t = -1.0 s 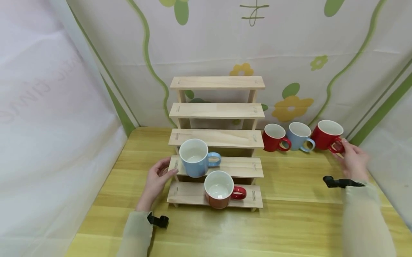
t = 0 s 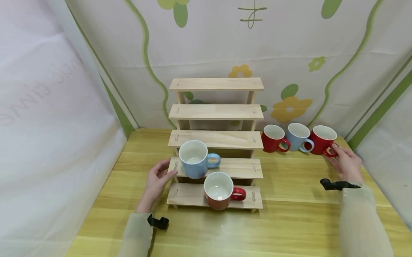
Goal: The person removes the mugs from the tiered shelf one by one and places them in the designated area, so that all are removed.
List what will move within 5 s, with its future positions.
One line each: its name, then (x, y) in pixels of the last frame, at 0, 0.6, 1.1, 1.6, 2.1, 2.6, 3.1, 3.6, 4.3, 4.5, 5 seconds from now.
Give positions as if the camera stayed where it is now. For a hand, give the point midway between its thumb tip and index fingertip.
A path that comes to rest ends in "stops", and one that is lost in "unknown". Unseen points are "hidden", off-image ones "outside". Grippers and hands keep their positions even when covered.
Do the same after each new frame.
right hand: (336, 146) (337, 142) (337, 143) (341, 140) (349, 125) (333, 113) (309, 119) (294, 126) (270, 135) (263, 139) (256, 143)

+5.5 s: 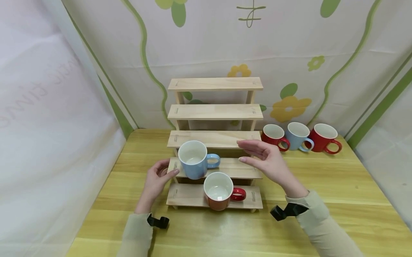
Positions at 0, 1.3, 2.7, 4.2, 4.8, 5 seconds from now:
light blue mug: (194, 159) (194, 159) (194, 159) (195, 161) (202, 153) (204, 151)
right hand: (241, 152) (213, 161) (209, 158) (213, 162) (220, 155) (223, 153)

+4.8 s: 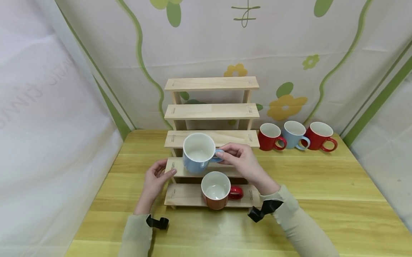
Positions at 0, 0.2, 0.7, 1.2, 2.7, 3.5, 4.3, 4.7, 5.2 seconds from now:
light blue mug: (199, 153) (201, 151) (211, 145) (223, 141) (264, 135) (289, 132) (283, 146) (281, 154) (279, 158)
right hand: (217, 154) (220, 152) (230, 147) (242, 145) (287, 142) (311, 139) (302, 153) (298, 160) (297, 165)

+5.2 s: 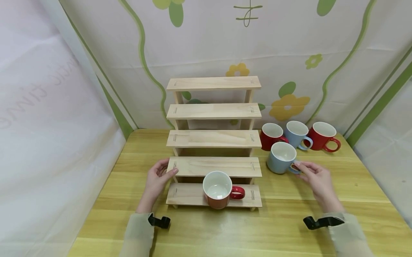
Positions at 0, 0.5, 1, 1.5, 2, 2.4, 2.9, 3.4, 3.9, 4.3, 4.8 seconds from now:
right hand: (299, 165) (299, 165) (301, 165) (308, 157) (311, 145) (305, 144) (287, 149) (268, 158) (260, 164) (256, 170) (250, 178)

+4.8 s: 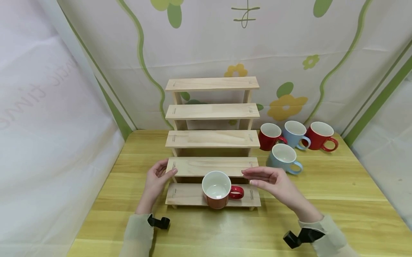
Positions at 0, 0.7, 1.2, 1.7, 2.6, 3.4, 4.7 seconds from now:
right hand: (249, 177) (242, 189) (240, 192) (238, 193) (236, 195) (236, 193) (236, 191)

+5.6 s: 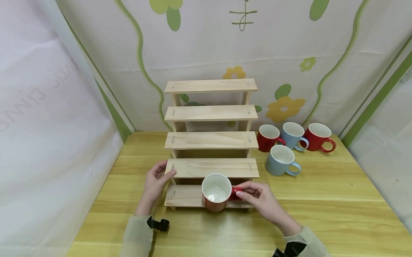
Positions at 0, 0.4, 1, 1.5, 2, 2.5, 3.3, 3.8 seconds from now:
red mug: (217, 192) (220, 191) (229, 183) (243, 172) (258, 162) (272, 155) (292, 147) (305, 142)
right hand: (236, 194) (239, 192) (251, 185) (267, 176) (282, 168) (298, 163) (320, 157) (332, 153)

